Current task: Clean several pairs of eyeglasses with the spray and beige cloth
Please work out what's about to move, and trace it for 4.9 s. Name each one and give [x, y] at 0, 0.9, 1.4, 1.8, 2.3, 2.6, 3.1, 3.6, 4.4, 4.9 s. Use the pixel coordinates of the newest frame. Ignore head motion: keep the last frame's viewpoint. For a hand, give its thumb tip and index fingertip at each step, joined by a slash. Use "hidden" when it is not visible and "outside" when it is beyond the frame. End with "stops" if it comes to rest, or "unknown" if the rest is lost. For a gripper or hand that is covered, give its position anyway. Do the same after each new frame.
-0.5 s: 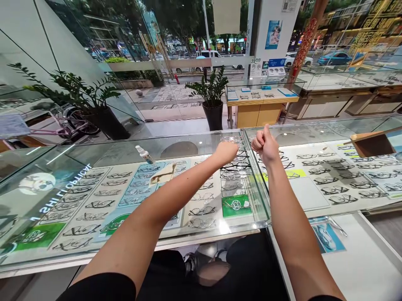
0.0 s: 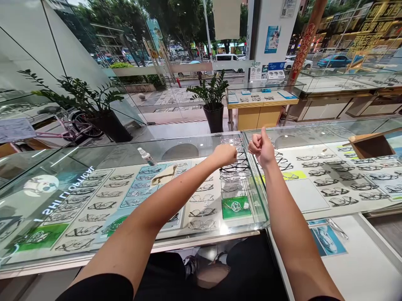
black round-framed eyeglasses: [239, 156] [212, 140] [181, 157] [186, 159] [171, 151] [170, 150] [177, 151] [181, 152] [186, 160] [190, 157]
left hand: [235, 161]/[234, 160] [212, 140]/[211, 145] [180, 158]/[184, 159] [184, 162]/[187, 162] [166, 152]/[172, 153] [165, 153]/[170, 152] [175, 158]/[177, 157] [181, 160]/[183, 160] [182, 163]/[188, 163] [148, 155]/[136, 152]
right hand: [268, 124]/[259, 146] [252, 132]/[255, 148] [182, 156]/[188, 158] [188, 159]/[194, 162] [196, 156]/[199, 158] [195, 156]/[199, 163] [182, 171]/[181, 157] [193, 157]/[202, 139] [183, 165]/[185, 163] [187, 161]/[186, 165]

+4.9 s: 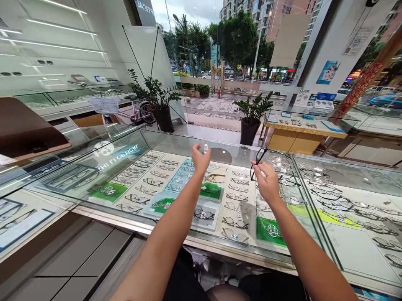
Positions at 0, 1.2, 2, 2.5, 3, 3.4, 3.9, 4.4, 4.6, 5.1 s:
black round-framed eyeglasses: [258, 163] [251, 166] [247, 169] [254, 165] [255, 163] [254, 164] [255, 164] [254, 165] [252, 165] [246, 170]
small spray bottle: [205, 151] [226, 160] [232, 167] [217, 155] [207, 147] [203, 152] stops
beige cleaning cloth: [215, 176] [215, 176] [215, 176] [215, 176] [215, 176] [215, 176] [221, 175] [222, 167] [231, 163] [243, 163]
left hand: [209, 150]/[201, 145] [222, 144]/[227, 168] [240, 156]/[234, 173] [246, 164]/[235, 177] [211, 153]/[209, 150] [208, 156]/[199, 147] [224, 176]/[222, 169] [221, 154]/[216, 158] [229, 156]/[223, 156] [242, 156]/[234, 158]
right hand: [255, 166]/[249, 169] [252, 167]/[245, 171] [249, 169]/[241, 173] [256, 164]/[248, 166] [257, 164]/[248, 166] [256, 165]/[247, 167] [257, 164]/[248, 165] [256, 164]/[247, 168] [255, 165]/[246, 168] [246, 169]/[239, 174]

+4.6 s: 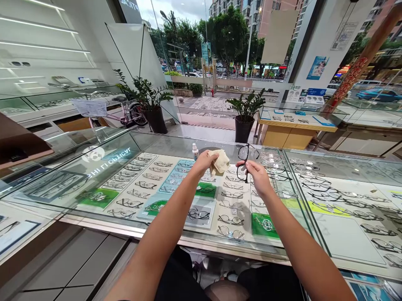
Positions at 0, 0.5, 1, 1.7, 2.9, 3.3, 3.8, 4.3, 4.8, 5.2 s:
black round-framed eyeglasses: [243, 162] [237, 167] [236, 169] [236, 168] [234, 170] [239, 166] [237, 168] [239, 165] [237, 179] [236, 180]
beige cleaning cloth: [219, 161] [226, 160] [233, 161] [236, 157] [229, 157] [228, 153] [223, 157] [212, 156] [203, 187] [203, 190]
left hand: [221, 154]/[215, 155] [232, 154]/[226, 157] [236, 156]/[233, 156] [237, 158]/[234, 163] [238, 158]/[234, 159] [239, 161]/[236, 156] [239, 160]/[238, 158] [227, 146]/[234, 151] [231, 175]/[230, 177] [235, 192]/[233, 186]
right hand: [245, 162]/[237, 166] [237, 167]/[231, 172] [236, 167]/[230, 172] [236, 168]/[232, 175] [235, 170]/[230, 177] [240, 166]/[235, 173] [239, 167]/[233, 173] [241, 164]/[235, 169] [249, 181]/[251, 184] [246, 180]/[250, 184]

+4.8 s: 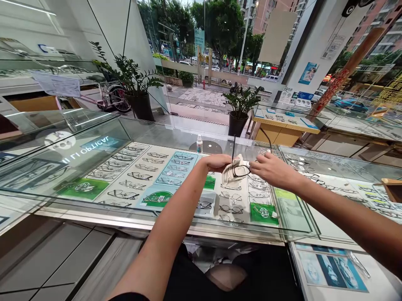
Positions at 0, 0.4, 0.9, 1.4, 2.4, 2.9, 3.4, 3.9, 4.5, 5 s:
black round-framed eyeglasses: [244, 170] [243, 171] [246, 169] [250, 157] [252, 149] [252, 149] [252, 149] [252, 149] [251, 149] [236, 178]
beige cleaning cloth: [234, 171] [239, 170] [243, 169] [236, 159] [246, 156] [247, 155] [247, 156] [246, 155] [242, 155] [239, 169]
left hand: [241, 166]/[237, 168] [246, 180]/[242, 176] [246, 181]/[246, 175] [242, 150]/[242, 157] [250, 150]/[247, 161] [256, 156]/[254, 156] [255, 161]/[255, 158] [253, 157]/[254, 156] [245, 153]/[242, 159] [242, 167]/[238, 168]
right hand: [255, 171]/[257, 175] [253, 171]/[256, 174] [255, 172]/[257, 176] [259, 162]/[261, 166] [252, 148]/[246, 149] [252, 149]/[246, 151] [254, 149]/[248, 152] [254, 150]/[248, 152] [254, 149]/[249, 147] [244, 179]/[237, 176]

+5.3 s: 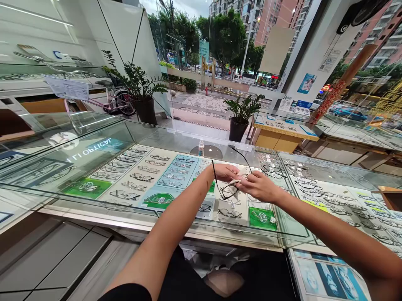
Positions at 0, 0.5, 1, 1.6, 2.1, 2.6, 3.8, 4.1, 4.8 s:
black round-framed eyeglasses: [233, 186] [233, 188] [233, 191] [234, 183] [234, 181] [257, 154] [250, 161] [251, 161] [251, 158]
beige cleaning cloth: [239, 177] [241, 176] [241, 179] [244, 172] [244, 170] [227, 160] [216, 165] stops
left hand: [243, 181]/[238, 181] [243, 185]/[241, 181] [243, 188]/[240, 184] [252, 182]/[245, 180] [252, 176]/[244, 177] [236, 156]/[231, 161] [245, 152]/[243, 152] [247, 154]/[244, 152] [242, 152]/[244, 154]
right hand: [244, 188]/[236, 186] [243, 188]/[237, 186] [243, 192]/[238, 190] [242, 185]/[239, 182] [241, 183]/[238, 182] [260, 158]/[254, 159] [253, 160]/[248, 167] [253, 161]/[247, 166] [256, 159]/[249, 161]

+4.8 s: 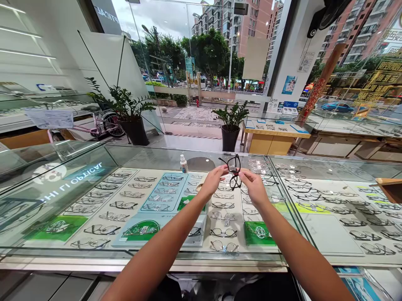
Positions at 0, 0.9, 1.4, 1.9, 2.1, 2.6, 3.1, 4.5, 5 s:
black round-framed eyeglasses: [234, 171] [232, 168] [237, 164] [273, 175] [274, 180] [277, 185] [277, 185] hidden hidden
thin clear-framed eyeglasses: hidden hidden hidden hidden hidden hidden [275, 193] [234, 172] [233, 169]
left hand: [225, 165]/[229, 166] [235, 174]/[233, 178] [232, 169]/[229, 171] [262, 178]/[261, 179] [267, 184]/[265, 184] [269, 189]/[266, 187] [275, 195]/[271, 197] [234, 169]/[232, 171] [233, 169]/[229, 170]
right hand: [238, 172]/[233, 174] [235, 176]/[231, 175] [232, 181]/[227, 181] [221, 188]/[229, 197] [218, 191]/[228, 198] [220, 188]/[226, 193] [217, 194]/[224, 193] [239, 171]/[238, 172] [243, 169]/[244, 172]

